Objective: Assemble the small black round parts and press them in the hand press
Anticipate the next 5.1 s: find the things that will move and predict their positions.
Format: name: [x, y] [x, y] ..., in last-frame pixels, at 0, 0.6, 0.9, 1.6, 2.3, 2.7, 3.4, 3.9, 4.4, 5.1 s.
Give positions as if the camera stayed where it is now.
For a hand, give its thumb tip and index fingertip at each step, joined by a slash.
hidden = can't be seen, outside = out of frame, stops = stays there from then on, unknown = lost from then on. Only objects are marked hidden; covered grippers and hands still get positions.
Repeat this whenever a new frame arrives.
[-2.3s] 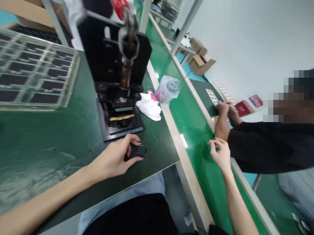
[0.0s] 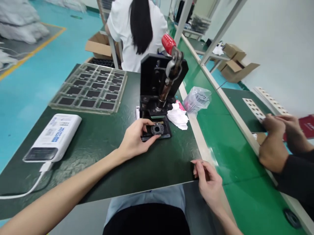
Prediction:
black round plastic part: [156, 130] [152, 129] [150, 130] [150, 130] [150, 130] [150, 130] [150, 130] [150, 130] [150, 130] [172, 122]
press lever with red grip: [169, 44] [169, 44] [169, 44] [170, 53] [176, 99] [175, 96] [161, 44] stops
thin metal pin: hidden [198, 165] [223, 135] [183, 32] [193, 141] hidden hidden hidden hidden hidden
left hand: [175, 136]/[170, 126] [173, 133]/[168, 123] [177, 142]/[178, 143] [179, 151]/[182, 149] [180, 150]/[183, 148] [179, 150]/[183, 148] [176, 150]/[181, 148] [177, 150]/[181, 148] [178, 153]/[180, 150] [176, 153]/[180, 153]
right hand: [216, 162]/[210, 163] [220, 160]/[213, 162] [235, 137]/[224, 140] outside/[188, 30] [203, 132]/[181, 120] [183, 130]/[185, 121] [246, 46]/[214, 61] [214, 132]/[209, 127] [180, 135]/[179, 131] [190, 129]/[192, 123]

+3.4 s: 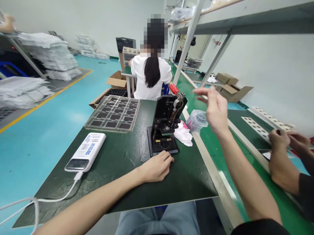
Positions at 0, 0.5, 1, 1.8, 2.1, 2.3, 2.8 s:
black round plastic part: [164, 144] [164, 144] [164, 144] [183, 138] [226, 143] [232, 145] [239, 148]
right hand: [229, 89]/[211, 95] [221, 148]/[215, 144] [190, 151]/[189, 147] [198, 145]/[200, 139] [246, 148]/[248, 146] [252, 150]/[256, 149] [207, 170]/[203, 172]

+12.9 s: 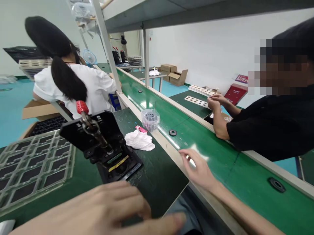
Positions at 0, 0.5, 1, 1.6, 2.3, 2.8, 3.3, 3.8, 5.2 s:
black round plastic part: [173, 133] [177, 142] [181, 155] [166, 172] [143, 199] [142, 202] [150, 184] [150, 185] [153, 184]
thin metal pin: [166, 146] [166, 146] [166, 146] [168, 150] [169, 155] [171, 157] [170, 146] [171, 147] [172, 144]
right hand: [201, 158]/[195, 153] [192, 142]/[189, 138] [202, 152]/[196, 148] [188, 168]/[182, 165] [185, 150]/[187, 150] [186, 150]/[190, 154] [186, 146]/[188, 149] stops

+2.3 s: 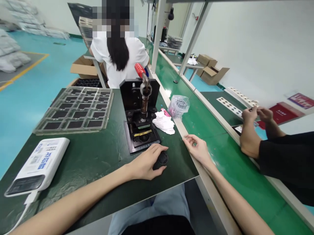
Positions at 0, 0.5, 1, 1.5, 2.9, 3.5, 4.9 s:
black round plastic part: [161, 159] [159, 161] [168, 151] [168, 152] [171, 152] [171, 153] [160, 167]
thin metal pin: [185, 137] [187, 140] [189, 129] [190, 131] [192, 129] [191, 129] [155, 130]
left hand: [182, 167]/[187, 151] [183, 165]/[185, 150] [183, 163]/[182, 144] [184, 165]/[183, 148] [185, 167]/[185, 151] [185, 169]/[183, 152] [187, 173]/[182, 160]
right hand: [203, 138]/[203, 140] [204, 139]/[205, 144] [205, 135]/[205, 139] [204, 137]/[206, 141] [205, 136]/[206, 140] [204, 136]/[206, 140] [173, 129]/[176, 134]

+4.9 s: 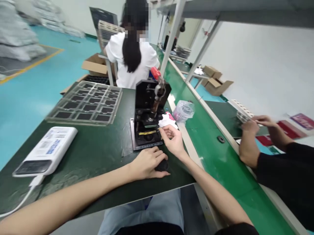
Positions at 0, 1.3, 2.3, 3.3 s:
thin metal pin: [160, 129] [151, 128] [171, 156] [171, 162]
right hand: [178, 129]/[180, 134] [166, 131]/[168, 135] [188, 159]/[191, 164] [187, 162]/[191, 169]

